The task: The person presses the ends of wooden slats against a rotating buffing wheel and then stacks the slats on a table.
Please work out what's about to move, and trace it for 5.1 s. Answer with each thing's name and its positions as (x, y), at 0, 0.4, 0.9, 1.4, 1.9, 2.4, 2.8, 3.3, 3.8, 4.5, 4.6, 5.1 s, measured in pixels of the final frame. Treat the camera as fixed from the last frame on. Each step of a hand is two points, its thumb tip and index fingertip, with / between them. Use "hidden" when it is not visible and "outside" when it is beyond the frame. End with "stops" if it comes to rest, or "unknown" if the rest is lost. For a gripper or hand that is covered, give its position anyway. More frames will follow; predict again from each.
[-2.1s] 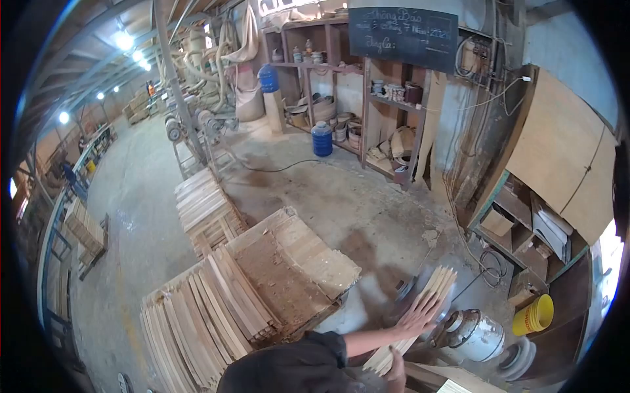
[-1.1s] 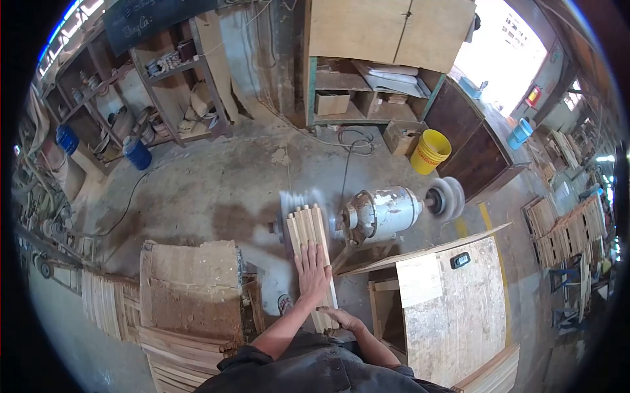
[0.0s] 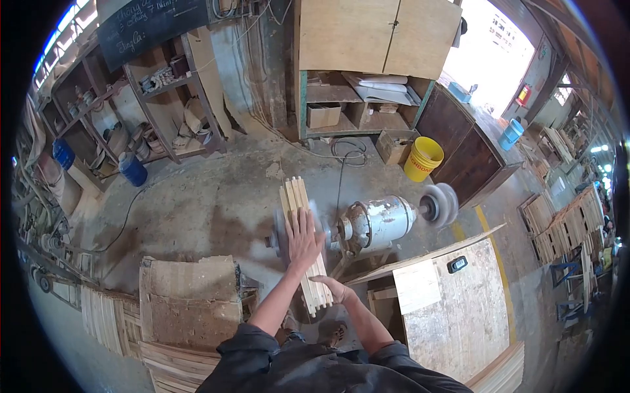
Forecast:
bundle of curved wooden slats: (305, 246) (314, 263) (340, 299) (343, 236) (310, 260) (301, 251) (306, 265) (313, 279) (317, 277) (317, 277) (319, 283) (312, 251)
left hand: (324, 235)/(308, 213) (331, 283)/(335, 251) (325, 312)/(357, 295) (367, 276)/(346, 239) (316, 270)/(300, 246) (324, 244)/(307, 224) (331, 263)/(313, 242) (340, 274)/(318, 252) (351, 266)/(328, 242) (328, 246)/(311, 227) (330, 248)/(312, 228) (320, 227)/(305, 207)
right hand: (313, 280)/(302, 289) (323, 297)/(311, 298) (363, 315)/(344, 323) (329, 314)/(339, 289) (307, 319)/(305, 320) (310, 297)/(304, 296) (318, 314)/(312, 314) (326, 327)/(314, 329) (334, 319)/(312, 324) (328, 314)/(317, 318) (331, 323)/(321, 328) (320, 295)/(313, 299)

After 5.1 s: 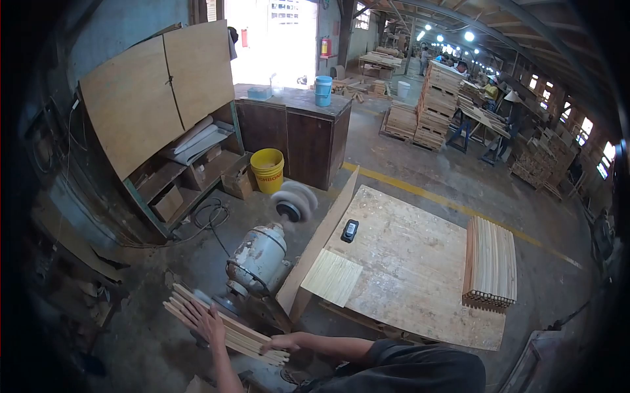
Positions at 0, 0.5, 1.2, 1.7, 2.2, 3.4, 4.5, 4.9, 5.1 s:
bundle of curved wooden slats: (224, 329) (244, 345) (231, 344) (251, 356) (214, 330) (451, 313) (462, 301) (467, 303) (466, 306)
left hand: (212, 307)/(190, 302) (251, 329)/(222, 326) (234, 313)/(206, 311) (250, 323)/(221, 323) (211, 308)/(186, 304) (378, 289)/(391, 278) (409, 269)/(407, 268) (418, 275)/(413, 268) (438, 311)/(449, 289)
right hand: (262, 353)/(265, 359) (297, 370)/(295, 373) (279, 358)/(272, 374) (300, 367)/(294, 382) (247, 353)/(247, 357) (452, 345)/(459, 323) (478, 327)/(484, 322) (484, 328)/(488, 322) (492, 325)/(498, 323)

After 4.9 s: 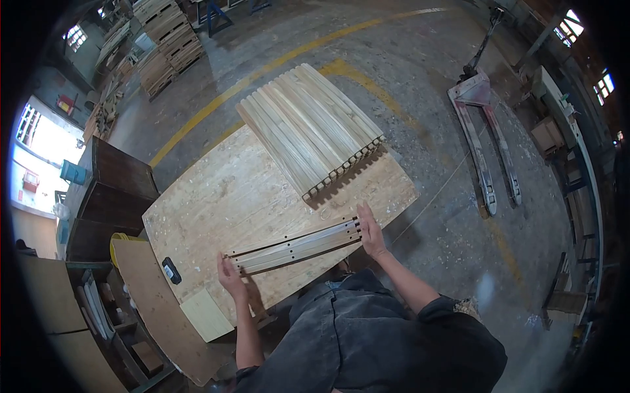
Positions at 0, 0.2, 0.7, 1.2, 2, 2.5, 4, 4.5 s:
bundle of curved wooden slats: (295, 248) (301, 246) (322, 211) (256, 156) (264, 150) (255, 176) hidden hidden
left hand: (231, 260)/(225, 252) (288, 261)/(271, 234) (299, 252)/(286, 223) (245, 151)/(249, 160) (255, 145)/(259, 154) (285, 266)/(289, 261) outside outside
right hand: (363, 220)/(365, 202) (373, 203)/(381, 187) (372, 191)/(385, 174) (369, 192)/(382, 175) (366, 196)/(377, 181) (352, 230)/(345, 223) outside outside

